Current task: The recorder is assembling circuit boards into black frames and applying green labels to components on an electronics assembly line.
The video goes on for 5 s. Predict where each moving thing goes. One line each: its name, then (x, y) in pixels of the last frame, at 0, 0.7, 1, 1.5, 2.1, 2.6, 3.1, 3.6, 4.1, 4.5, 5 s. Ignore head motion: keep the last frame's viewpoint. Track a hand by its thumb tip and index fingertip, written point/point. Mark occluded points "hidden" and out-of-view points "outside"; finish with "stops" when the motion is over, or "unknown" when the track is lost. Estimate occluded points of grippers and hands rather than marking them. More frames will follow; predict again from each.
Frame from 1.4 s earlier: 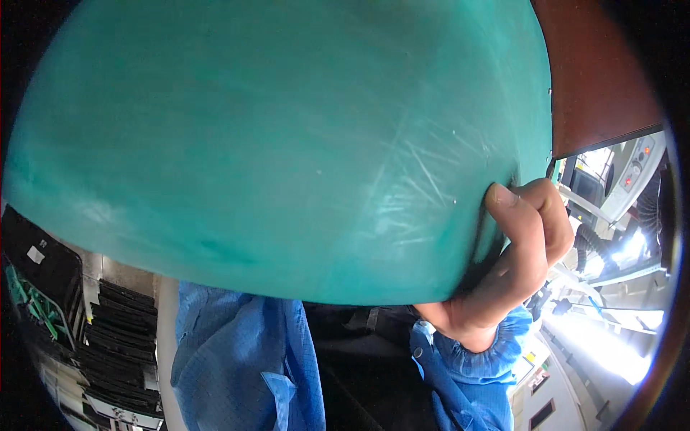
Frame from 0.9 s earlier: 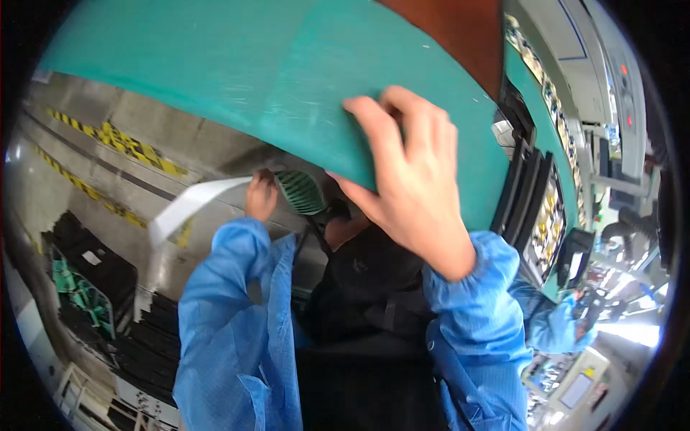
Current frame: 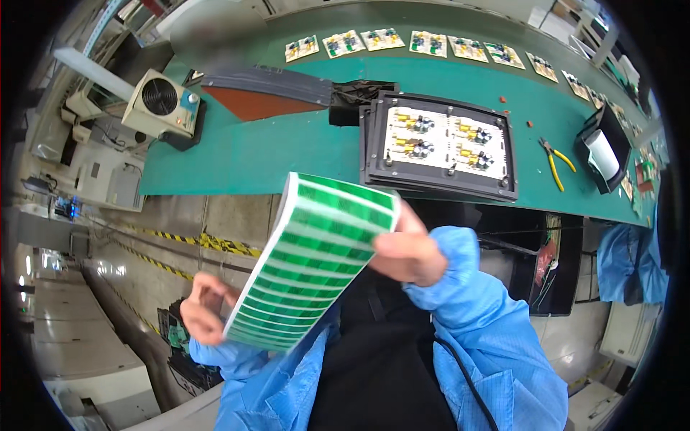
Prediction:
sheet of green labels: (307, 264) (410, 142) (334, 195) (393, 199) (410, 194) (411, 207) (402, 190) (345, 175) (338, 167) stops
small green label: hidden hidden hidden hidden (441, 158) (431, 106) (426, 118) (432, 75) (421, 90) (435, 75) (503, 91)
small green label: hidden hidden hidden hidden hidden (416, 149) (426, 159) (440, 107) (435, 114) (441, 106) (500, 121)
small green label: hidden hidden hidden hidden hidden (409, 184) (437, 121) (445, 86) (427, 96) (424, 87) (498, 150)
small green label: hidden hidden hidden hidden hidden hidden (434, 184) (438, 128) stops
left hand: (227, 336)/(226, 328) (290, 211)/(312, 191) (337, 221)/(334, 194) (379, 195)/(370, 187) (396, 185)/(378, 191) (403, 200)/(382, 207) (389, 191)/(380, 192) (330, 143)/(329, 155) (322, 132)/(323, 145) stops
right hand: (383, 237)/(335, 183) (409, 225)/(397, 190) (379, 230)/(394, 158) (403, 207)/(403, 188) (451, 177)/(446, 162) (425, 185)/(433, 105) (440, 196)/(435, 121) (446, 125)/(437, 79) (441, 127)/(430, 94) (444, 121)/(430, 87) (505, 145)/(506, 98)

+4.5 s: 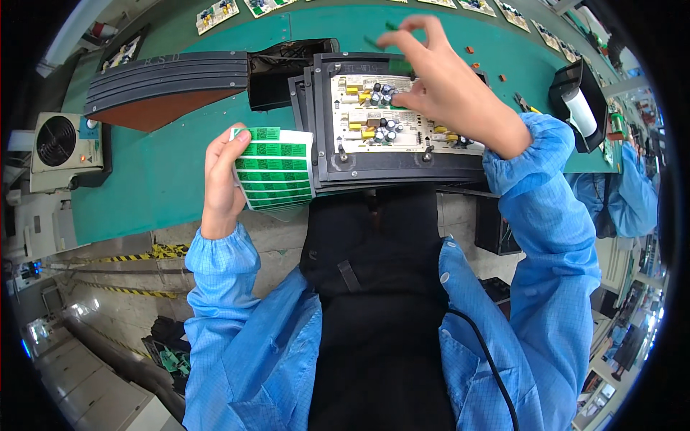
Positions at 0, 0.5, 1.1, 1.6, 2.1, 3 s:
small green label: (390, 26) (478, 44) (459, 48) (473, 93) (472, 94) hidden
small green label: (400, 67) (474, 80) (469, 72) (482, 146) (476, 146) hidden
small green label: (373, 43) (473, 114) (470, 112) (471, 111) (471, 111) hidden
right hand: (404, 84)/(384, 43) (481, 108)/(481, 53) (471, 107)/(468, 53) (487, 138)/(481, 99) (480, 142)/(479, 101) (409, 131)/(420, 129)

